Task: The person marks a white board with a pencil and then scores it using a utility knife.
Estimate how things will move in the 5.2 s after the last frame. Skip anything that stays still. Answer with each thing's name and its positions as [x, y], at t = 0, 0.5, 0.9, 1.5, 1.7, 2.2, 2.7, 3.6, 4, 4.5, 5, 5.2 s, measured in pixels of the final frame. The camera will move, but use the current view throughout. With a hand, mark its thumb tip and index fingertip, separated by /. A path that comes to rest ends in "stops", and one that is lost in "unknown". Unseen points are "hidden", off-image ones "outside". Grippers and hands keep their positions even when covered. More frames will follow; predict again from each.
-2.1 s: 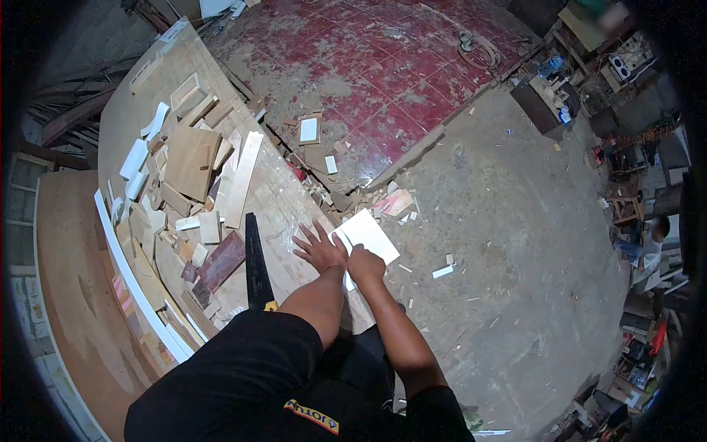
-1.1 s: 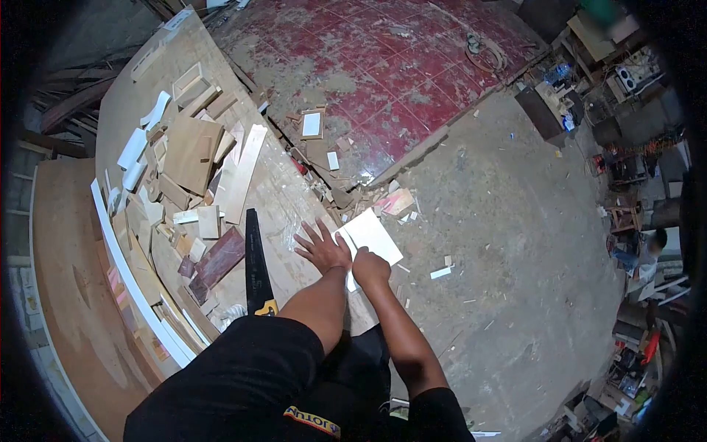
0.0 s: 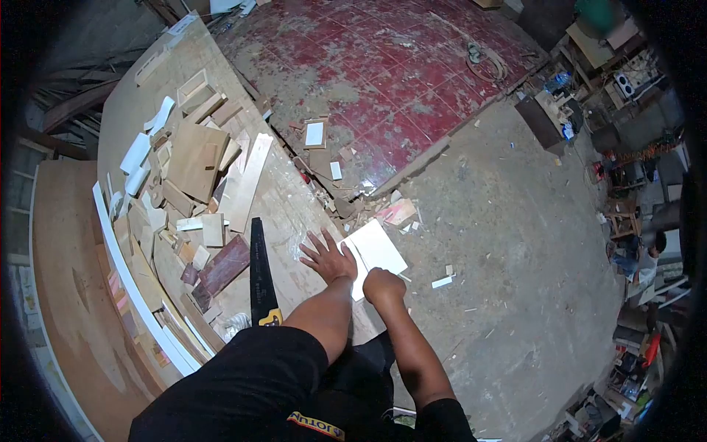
thin metal utility knife: [366, 265] [362, 259] [364, 261] [360, 251] [365, 263] [366, 266] [367, 269] [364, 262] [361, 254] [363, 259] [364, 264] [361, 256]
right hand: [370, 276]/[373, 279] [363, 269]/[368, 271] [365, 271]/[371, 273] [362, 263]/[367, 264] [370, 273]/[374, 275] [372, 278]/[377, 279] [374, 279]/[378, 280] [368, 273]/[372, 277] [361, 262]/[367, 266] [368, 271]/[373, 272] [369, 276]/[372, 276] [365, 270]/[368, 271]

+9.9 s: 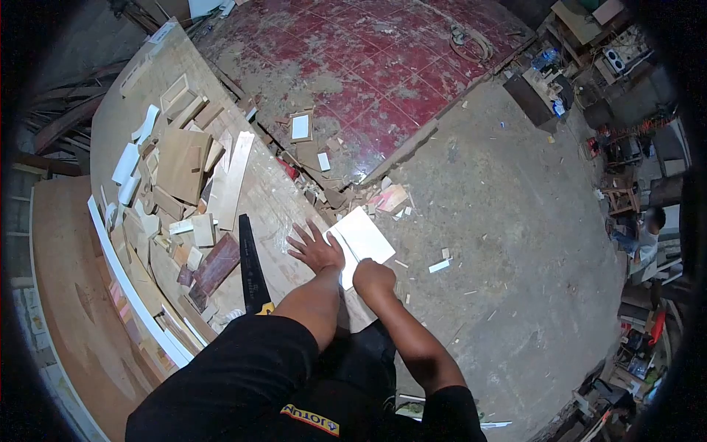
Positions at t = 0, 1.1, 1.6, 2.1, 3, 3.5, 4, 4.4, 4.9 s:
thin metal utility knife: [356, 257] [349, 253] [344, 243] [343, 239] [344, 239] [345, 242] [349, 249] [349, 246] [354, 255]
right hand: [364, 269]/[368, 269] [355, 263]/[361, 263] [344, 257]/[353, 256] [343, 251]/[350, 252] [341, 246]/[351, 252] [339, 250]/[345, 248] [350, 260]/[355, 260] [351, 257]/[358, 258] [357, 264]/[362, 266]

